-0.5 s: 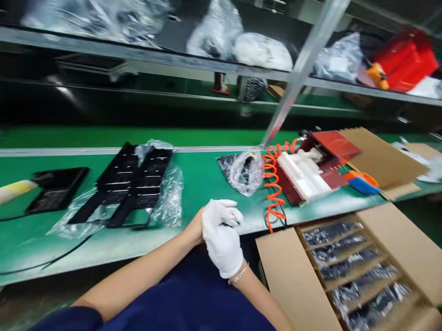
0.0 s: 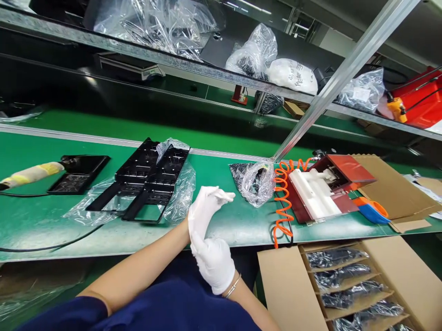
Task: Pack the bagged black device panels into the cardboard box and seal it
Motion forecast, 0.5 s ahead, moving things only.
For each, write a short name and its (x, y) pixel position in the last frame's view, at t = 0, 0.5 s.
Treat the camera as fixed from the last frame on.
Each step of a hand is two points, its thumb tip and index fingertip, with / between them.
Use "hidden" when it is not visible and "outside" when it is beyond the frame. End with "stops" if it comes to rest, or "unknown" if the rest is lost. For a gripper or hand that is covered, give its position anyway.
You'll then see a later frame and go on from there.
left hand: (219, 188)/(229, 191) (225, 198)/(225, 183)

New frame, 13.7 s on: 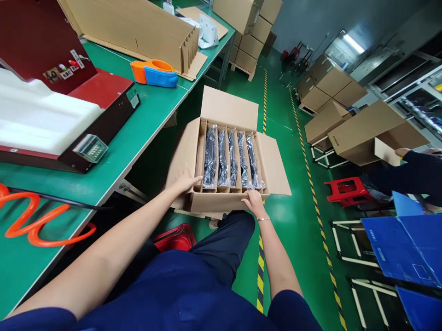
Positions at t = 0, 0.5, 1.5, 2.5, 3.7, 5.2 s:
open cardboard box with dividers: (229, 167) (227, 175) (210, 177) stops
bagged black device panel: (210, 157) (210, 157) (201, 174) (182, 221) (190, 206) (175, 207)
right hand: (242, 198)/(242, 195) (242, 208)/(242, 206) (210, 179)/(209, 168) (223, 237)/(224, 219) (224, 234)/(220, 203) (202, 189)/(201, 174)

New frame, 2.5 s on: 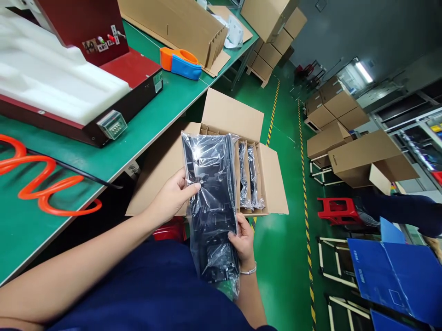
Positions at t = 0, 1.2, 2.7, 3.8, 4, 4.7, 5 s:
bagged black device panel: (212, 210) (218, 200) (191, 196) (196, 197) (195, 197) (200, 196) (201, 195)
left hand: (205, 182)/(206, 171) (208, 193)/(204, 169) (187, 174)/(193, 169) (191, 179)/(198, 170) (190, 178)/(196, 170) (192, 184)/(198, 173) (191, 185)/(198, 173)
right hand: (228, 233)/(230, 216) (232, 230)/(228, 200) (212, 183)/(213, 168) (188, 211)/(189, 193) (193, 213)/(194, 195) (195, 197)/(201, 176) (193, 196)/(198, 176)

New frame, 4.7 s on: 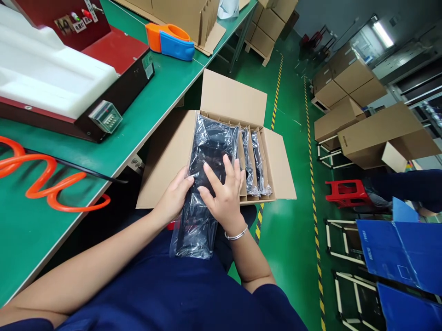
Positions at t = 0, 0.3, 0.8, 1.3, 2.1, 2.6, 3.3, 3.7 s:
bagged black device panel: (204, 186) (205, 185) (205, 186) (202, 185) (198, 180) (217, 158) (212, 157) (212, 158)
bagged black device panel: (238, 151) (238, 151) (238, 151) (238, 151) (238, 151) (238, 151) (224, 155) (239, 162)
left hand: (195, 174)/(201, 162) (195, 175)/(201, 163) (195, 174)/(202, 164) (192, 172)/(200, 165) (187, 163)/(194, 162) (207, 173)/(206, 157) (209, 188)/(217, 179) (208, 181)/(210, 168)
right hand: (200, 187)/(204, 166) (198, 186)/(201, 166) (215, 188)/(217, 170) (211, 205)/(210, 192) (216, 214)/(220, 194) (226, 174)/(229, 159) (226, 171)/(228, 161) (245, 168)/(246, 155)

